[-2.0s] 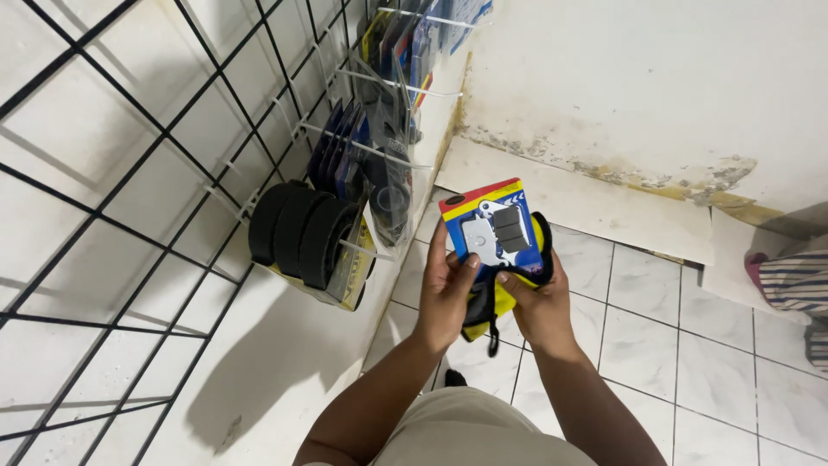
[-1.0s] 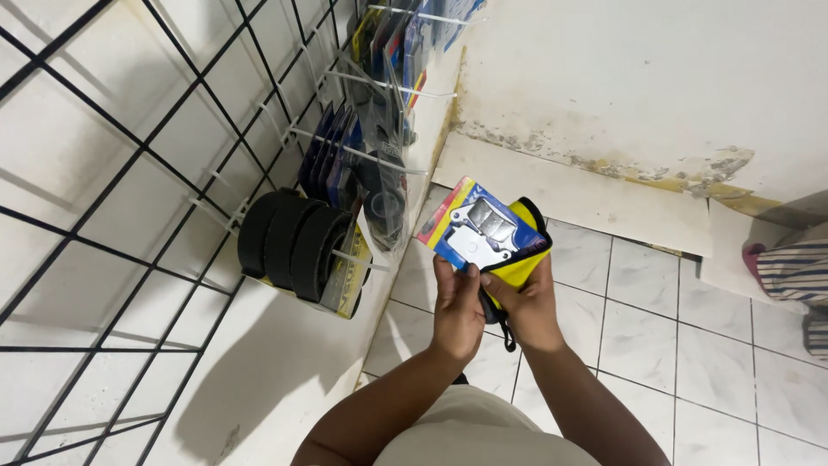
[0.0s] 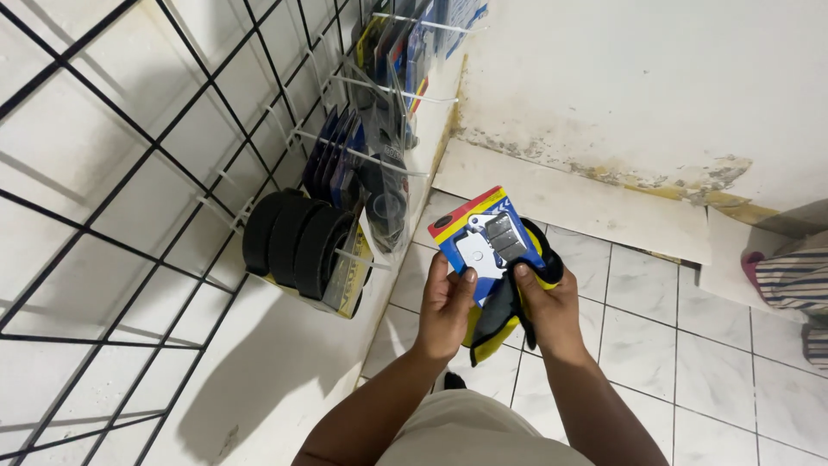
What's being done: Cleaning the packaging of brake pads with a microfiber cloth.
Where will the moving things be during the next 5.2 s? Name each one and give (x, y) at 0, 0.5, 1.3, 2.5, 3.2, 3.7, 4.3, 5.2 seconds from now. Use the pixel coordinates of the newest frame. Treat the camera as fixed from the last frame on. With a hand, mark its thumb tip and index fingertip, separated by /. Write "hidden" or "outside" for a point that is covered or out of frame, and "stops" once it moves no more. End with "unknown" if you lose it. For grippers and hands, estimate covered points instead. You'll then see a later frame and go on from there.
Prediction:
blue brake pad package: (486, 241) (491, 248) (489, 249) (489, 241) (503, 247) (499, 246) (498, 243) (505, 234)
left hand: (476, 269)/(469, 242) (487, 288)/(475, 250) (485, 286)/(476, 252) (473, 276)/(435, 224) (483, 281)/(472, 240) (480, 282)/(465, 238) (473, 274)/(449, 222) (476, 289)/(457, 231)
right hand: (513, 265)/(518, 268) (500, 280)/(516, 270) (495, 282)/(512, 267) (496, 282)/(507, 274) (512, 279)/(514, 261) (499, 276)/(509, 261) (485, 290)/(502, 260) (496, 283)/(512, 246)

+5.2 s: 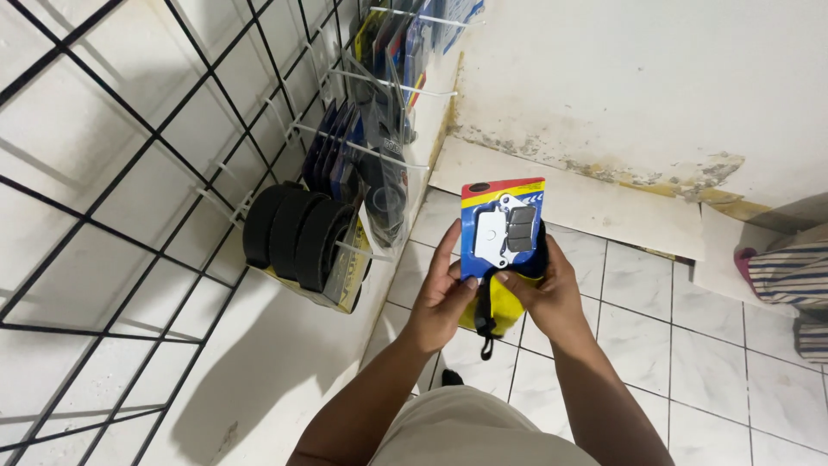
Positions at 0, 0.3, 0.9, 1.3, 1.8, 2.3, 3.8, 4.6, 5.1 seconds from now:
blue brake pad package: (502, 228) (499, 229) (499, 238) (503, 243) (499, 247) (496, 247) (487, 245) (502, 258) (504, 256)
yellow and grey microfiber cloth: (502, 296) (495, 308) (505, 307) (503, 314) (500, 319) (501, 317) (506, 295) (516, 307) (521, 310)
right hand: (494, 277)/(509, 241) (497, 277)/(505, 250) (511, 265)/(511, 255) (506, 273)/(513, 253) (505, 277)/(509, 256) (501, 280)/(504, 255) (508, 276)/(511, 267) (544, 252)/(538, 268) (553, 244)/(546, 273)

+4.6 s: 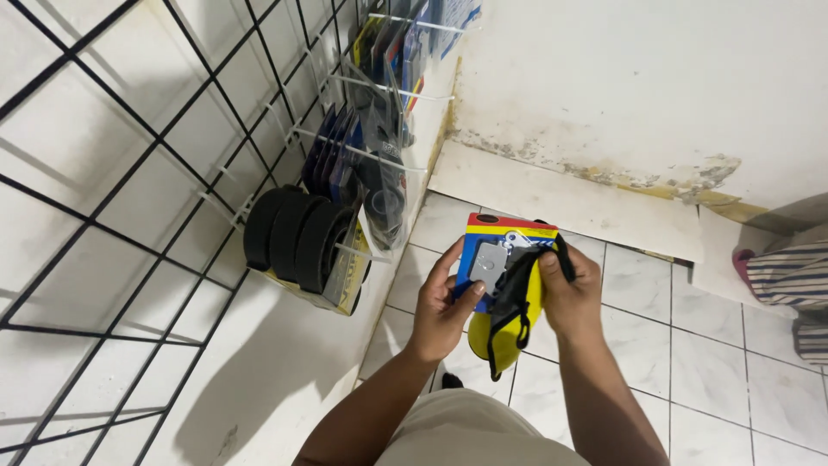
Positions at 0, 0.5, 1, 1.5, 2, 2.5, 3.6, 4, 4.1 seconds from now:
yellow and grey microfiber cloth: (515, 306) (520, 309) (520, 288) stops
left hand: (484, 288)/(461, 236) (487, 285)/(465, 234) (485, 285)/(462, 236) (487, 280)/(474, 240) (486, 284)/(476, 251) (483, 286)/(476, 245) (482, 286)/(471, 237) (481, 283)/(468, 233) (484, 281)/(468, 229)
right hand: (543, 250)/(537, 267) (552, 243)/(545, 271) (528, 255)/(535, 254) (497, 268)/(521, 252) (494, 274)/(520, 246) (509, 277)/(529, 237) (509, 280)/(554, 220) stops

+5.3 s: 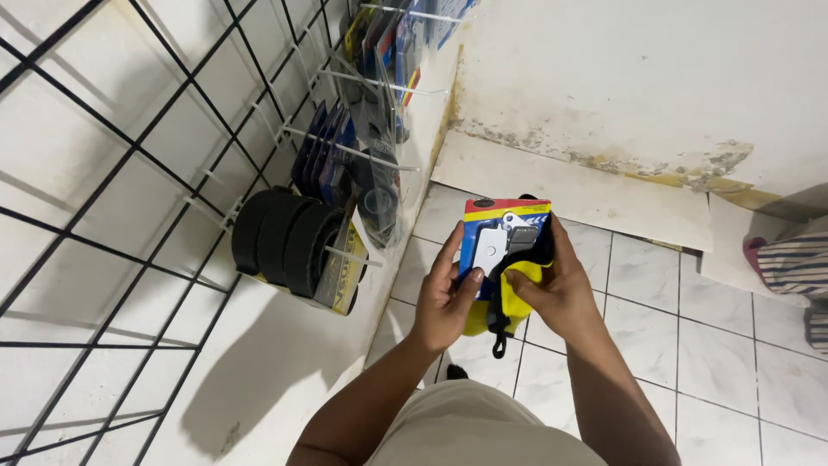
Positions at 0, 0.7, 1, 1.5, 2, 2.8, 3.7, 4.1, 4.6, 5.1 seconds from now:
yellow and grey microfiber cloth: (510, 290) (508, 292) (513, 294) (513, 294) (518, 284) (513, 289) (515, 280) (515, 284) (534, 256) (531, 244)
left hand: (478, 274)/(458, 222) (475, 273)/(450, 221) (478, 275)/(449, 224) (476, 272)/(446, 221) (490, 284)/(468, 232) (497, 278)/(472, 235) (484, 267)/(462, 246) (481, 267)/(463, 252) (497, 286)/(475, 263) (495, 287)/(475, 267)
right hand: (505, 279)/(540, 209) (506, 284)/(530, 217) (518, 278)/(525, 226) (514, 279)/(525, 228) (502, 280)/(519, 243) (526, 250)/(532, 246) (503, 269)/(513, 246) (501, 275)/(516, 245) (515, 259)/(539, 232) (520, 257)/(549, 223)

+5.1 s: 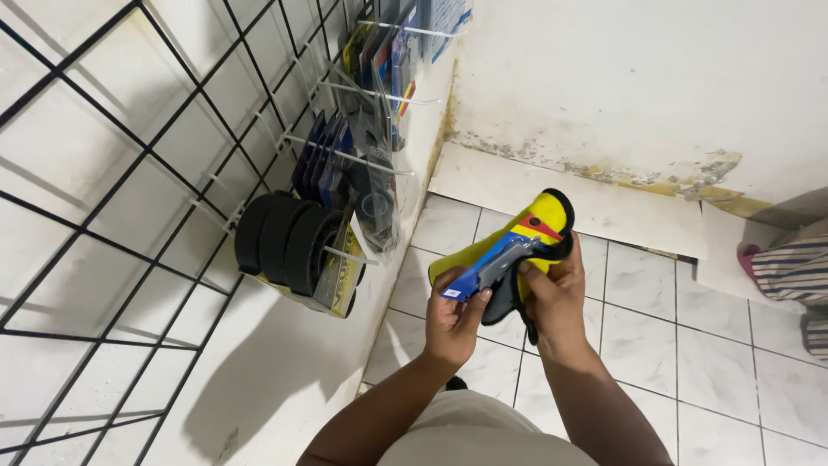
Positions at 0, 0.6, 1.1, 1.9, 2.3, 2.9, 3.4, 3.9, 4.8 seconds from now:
blue brake pad package: (499, 258) (500, 262) (486, 254) (489, 233) (497, 246) (487, 233) (488, 233) (486, 239) (500, 231)
yellow and grey microfiber cloth: (527, 252) (533, 266) (517, 282) (504, 283) (503, 279) (498, 285) (495, 292) (502, 293) (525, 270)
left hand: (492, 295)/(472, 275) (485, 292)/(476, 265) (489, 291)/(462, 246) (479, 264)/(459, 235) (489, 275)/(476, 251) (476, 267)/(466, 245) (474, 266)/(469, 246) (484, 272)/(468, 240) (486, 291)/(470, 238)
right hand: (517, 265)/(544, 232) (530, 255)/(545, 233) (521, 254)/(524, 247) (513, 262)/(521, 251) (503, 273)/(512, 248) (517, 264)/(515, 249) (509, 270)/(517, 252) (512, 277)/(515, 264) (494, 283)/(537, 243)

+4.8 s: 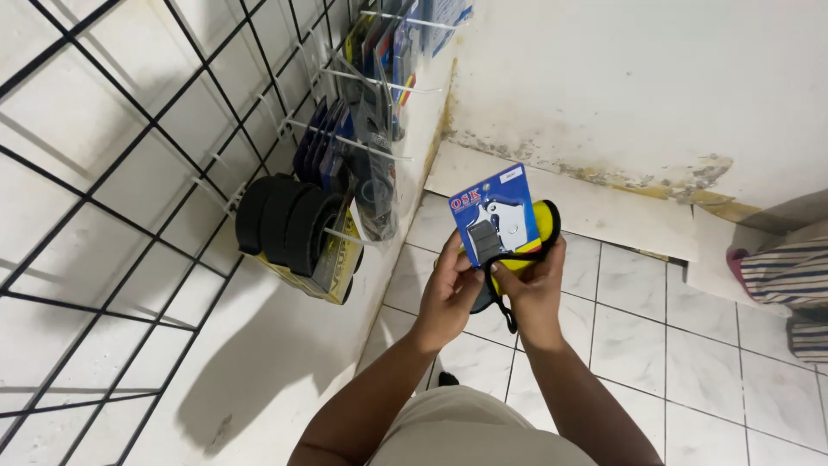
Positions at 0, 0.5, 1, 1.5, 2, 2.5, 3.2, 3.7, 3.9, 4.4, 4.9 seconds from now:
blue brake pad package: (495, 217) (488, 211) (480, 213) (475, 214) (476, 219) (474, 217) (472, 209) (471, 211) (467, 216) (467, 223) (468, 224)
yellow and grey microfiber cloth: (520, 256) (513, 259) (509, 258) (509, 256) (505, 274) (509, 267) (501, 263) (502, 256) (504, 258) stops
left hand: (481, 276)/(466, 223) (481, 275)/(459, 220) (476, 278)/(456, 228) (468, 255)/(468, 228) (477, 247)/(477, 231) (479, 246)/(479, 228) (470, 242)/(471, 218) (463, 247)/(469, 228) (463, 250)/(468, 235) (467, 255)/(470, 240) (469, 259)/(478, 238)
right hand: (489, 269)/(532, 230) (483, 270)/(542, 216) (508, 246)/(512, 235) (495, 253)/(505, 239) (516, 252)/(519, 259) (528, 244)/(521, 255) (484, 271)/(495, 238) (480, 266)/(499, 233) (491, 262)/(495, 245) (501, 253)/(499, 246) (501, 252)/(501, 244)

